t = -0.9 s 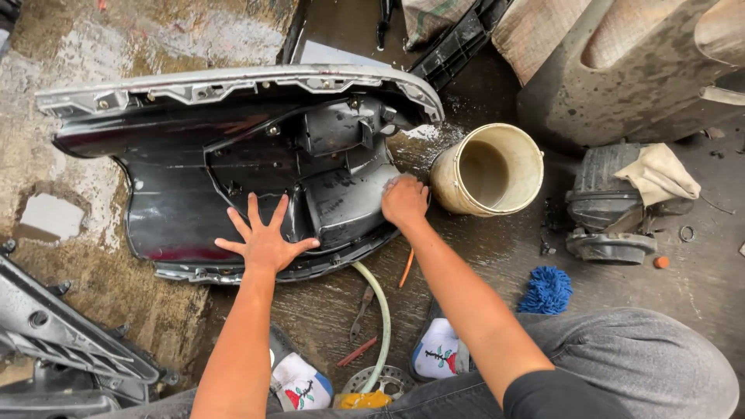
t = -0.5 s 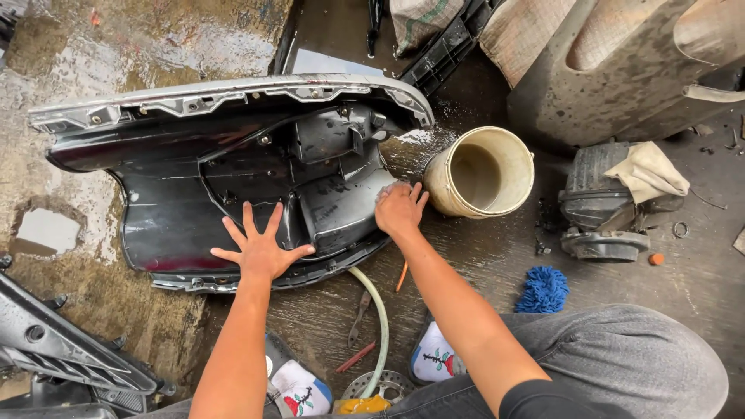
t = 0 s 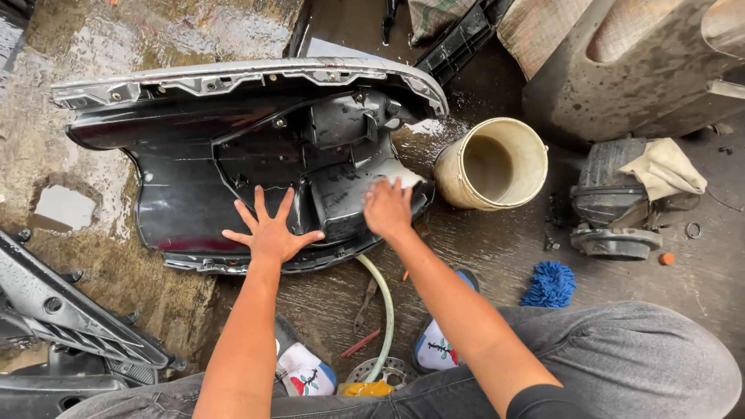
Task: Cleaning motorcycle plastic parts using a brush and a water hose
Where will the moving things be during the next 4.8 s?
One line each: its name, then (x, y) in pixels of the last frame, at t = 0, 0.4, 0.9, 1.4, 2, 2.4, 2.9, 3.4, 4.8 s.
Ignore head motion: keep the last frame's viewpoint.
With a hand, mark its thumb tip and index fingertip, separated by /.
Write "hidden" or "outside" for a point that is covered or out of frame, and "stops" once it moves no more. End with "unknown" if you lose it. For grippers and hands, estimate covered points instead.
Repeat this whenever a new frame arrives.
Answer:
small grey scrubbing pad: (375, 186) (396, 181) (405, 183) (342, 207) (321, 196) (307, 189) (313, 210) (318, 232) (402, 188)
left hand: (321, 233)/(288, 192) (320, 232)/(287, 191) (320, 233)/(289, 192) (309, 246)/(288, 190) (303, 245)/(281, 187) (298, 237)/(280, 184) (301, 243)/(277, 185) (304, 240)/(282, 182) (315, 242)/(294, 185)
right hand: (368, 195)/(377, 187) (395, 179)/(402, 175) (401, 196)/(404, 180) (340, 220)/(340, 202) (309, 197)/(311, 190) (304, 234)/(314, 218) (313, 202)/(314, 190) (320, 230)/(321, 226) (393, 192)/(402, 187)

